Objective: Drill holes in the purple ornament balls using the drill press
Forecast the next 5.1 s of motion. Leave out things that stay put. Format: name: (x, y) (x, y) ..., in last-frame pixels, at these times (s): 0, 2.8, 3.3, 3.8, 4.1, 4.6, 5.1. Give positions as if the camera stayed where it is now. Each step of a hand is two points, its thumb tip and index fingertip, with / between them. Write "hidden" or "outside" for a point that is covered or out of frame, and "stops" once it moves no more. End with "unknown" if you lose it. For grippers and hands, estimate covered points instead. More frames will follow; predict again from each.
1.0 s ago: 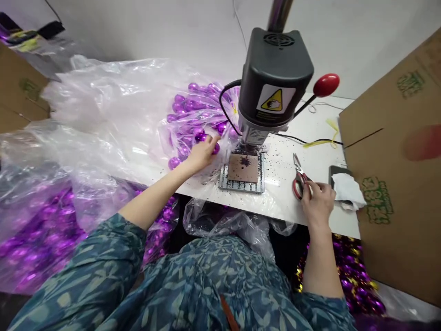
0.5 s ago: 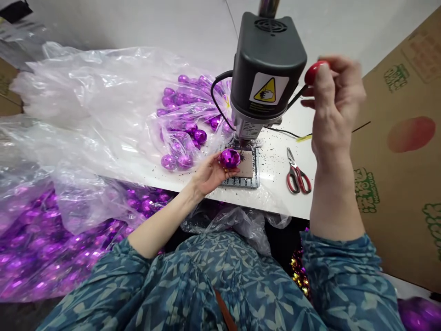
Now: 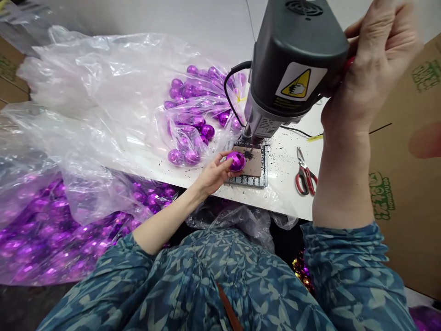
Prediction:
drill press lever with red knob: (348, 68) (348, 69) (341, 65) (348, 59) (350, 65) (348, 118) (325, 149)
purple ornament ball: (236, 162) (228, 140) (240, 149) (246, 155) stops
left hand: (234, 158)/(234, 154) (230, 134)/(229, 134) (241, 151)/(239, 141) (246, 163)/(245, 148) (249, 166)/(247, 150) stops
right hand: outside/(358, 37) (302, 232)/(306, 238) (373, 24)/(359, 44) outside/(361, 31) (377, 6)/(360, 51) (408, 81)/(341, 77) (346, 127)/(325, 159)

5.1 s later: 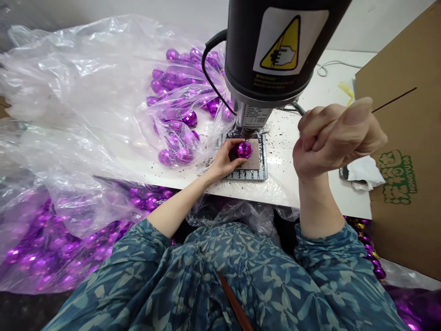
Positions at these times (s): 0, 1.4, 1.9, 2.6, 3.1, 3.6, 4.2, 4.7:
drill press lever with red knob: (331, 133) hidden (354, 85) (357, 85) (356, 89) (354, 95) (331, 132) (322, 138)
purple ornament ball: (190, 119) (190, 119) (196, 115) (231, 140) (241, 146) (244, 150) stops
left hand: (247, 160)/(242, 142) (210, 166)/(219, 161) (201, 122)/(199, 108) (234, 144)/(227, 133) (244, 157)/(236, 141) (249, 161)/(240, 143) stops

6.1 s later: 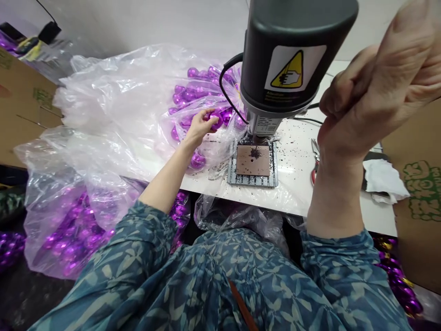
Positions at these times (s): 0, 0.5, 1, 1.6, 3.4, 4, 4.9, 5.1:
drill press lever with red knob: (369, 85) (370, 88) (377, 89) (353, 129) (360, 55) (367, 52) (377, 43) (379, 41)
purple ornament ball: (214, 120) (251, 156) (259, 154) (262, 157) hidden hidden hidden hidden
clear plastic bag of purple balls: (152, 101) (152, 101) (152, 101) (152, 101) (152, 101) (153, 102) (152, 88) (152, 88)
left hand: (219, 121)/(216, 114) (247, 159)/(235, 149) (254, 163)/(245, 150) (258, 166)/(250, 152) (228, 190)/(238, 182) (213, 140)/(211, 127) (217, 113)/(216, 106) (201, 99)/(200, 92)
right hand: (413, 15)/(352, 84) (404, 37)/(337, 77) (407, 52)/(334, 85) (395, 91)/(333, 132) outside/(382, 42) outside/(381, 45) outside/(364, 56) outside/(368, 54)

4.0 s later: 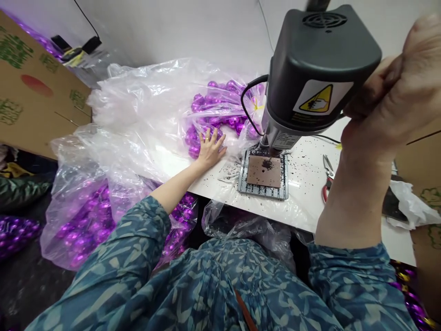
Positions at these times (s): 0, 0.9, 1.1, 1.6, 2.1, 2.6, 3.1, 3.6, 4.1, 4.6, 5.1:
drill press lever with red knob: (386, 87) (395, 81) (398, 80) (393, 84) (394, 81) (390, 85) (385, 131) (358, 161) (341, 174) (391, 120) (389, 118)
purple ornament ball: hidden (226, 121) (222, 116) (248, 161) (259, 163) (265, 167) (265, 167) (265, 167) (265, 168) (245, 208) hidden
clear plastic bag of purple balls: (176, 110) (176, 98) stops
left hand: (225, 148)/(224, 136) (231, 123)/(230, 117) (219, 110)/(218, 104) (247, 157)/(245, 151) (261, 171)/(257, 156) (268, 176)/(264, 160) (269, 177)/(263, 161) (269, 177)/(263, 161) (269, 177)/(263, 161) (252, 211)/(248, 200) (224, 143)/(227, 138)
right hand: (424, 13)/(399, 83) (423, 10)/(383, 91) (428, 13)/(387, 90) (438, 10)/(399, 82) (431, 23)/(401, 76) (429, 26)/(401, 80) (409, 89)/(372, 139) (368, 147)/(354, 173) (335, 163)/(334, 181) (433, 74)/(376, 115) (429, 70)/(369, 127)

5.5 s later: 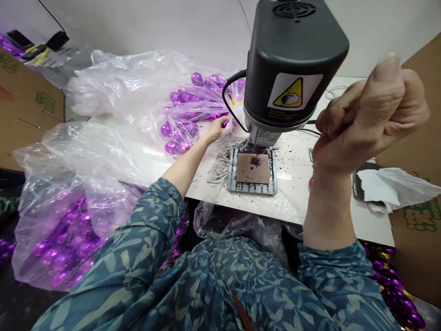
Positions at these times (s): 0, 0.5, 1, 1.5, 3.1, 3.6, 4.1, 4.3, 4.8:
drill press lever with red knob: (362, 109) (358, 115) (358, 117) (358, 123) (356, 106) (355, 105) (358, 107) (357, 105) (363, 108)
purple ornament ball: (225, 122) (219, 134) (248, 158) (253, 165) hidden hidden hidden hidden hidden
purple ornament ball: hidden hidden hidden hidden hidden (215, 117) (208, 117) (211, 135) (237, 156)
left hand: (231, 130)/(230, 125) (213, 127)/(217, 124) (251, 163)/(244, 153) (256, 176)/(252, 159) (234, 228)/(238, 221) (217, 122)/(217, 118) (208, 110)/(213, 110) (203, 124)/(215, 123) (234, 148)/(238, 145)
right hand: (391, 64)/(343, 125) (412, 64)/(350, 120) (387, 78)/(335, 104) (392, 83)/(335, 111) (399, 66)/(326, 95) (391, 49)/(346, 103) (389, 60)/(345, 120) (393, 54)/(345, 110) (391, 64)/(340, 105)

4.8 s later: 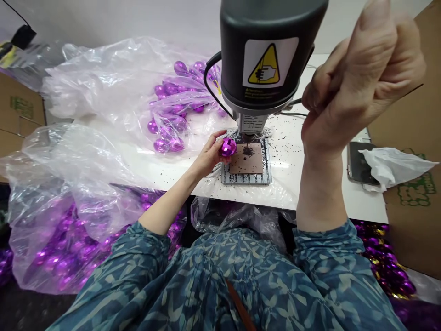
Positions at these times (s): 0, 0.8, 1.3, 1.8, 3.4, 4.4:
drill press lever with red knob: (348, 74) (350, 79) (336, 113) (319, 140) (337, 73) (349, 67)
purple ornament ball: (228, 147) (245, 153) (245, 154) (246, 154) hidden hidden
left hand: (224, 139)/(229, 135) (248, 163)/(244, 147) (248, 165)/(243, 147) (248, 165)/(244, 148) (225, 184)/(226, 179) (197, 99)/(204, 100)
right hand: (377, 8)/(323, 74) (378, 15)/(329, 82) (359, 73)/(324, 125) (320, 121)/(312, 147) outside/(343, 67) outside/(334, 94)

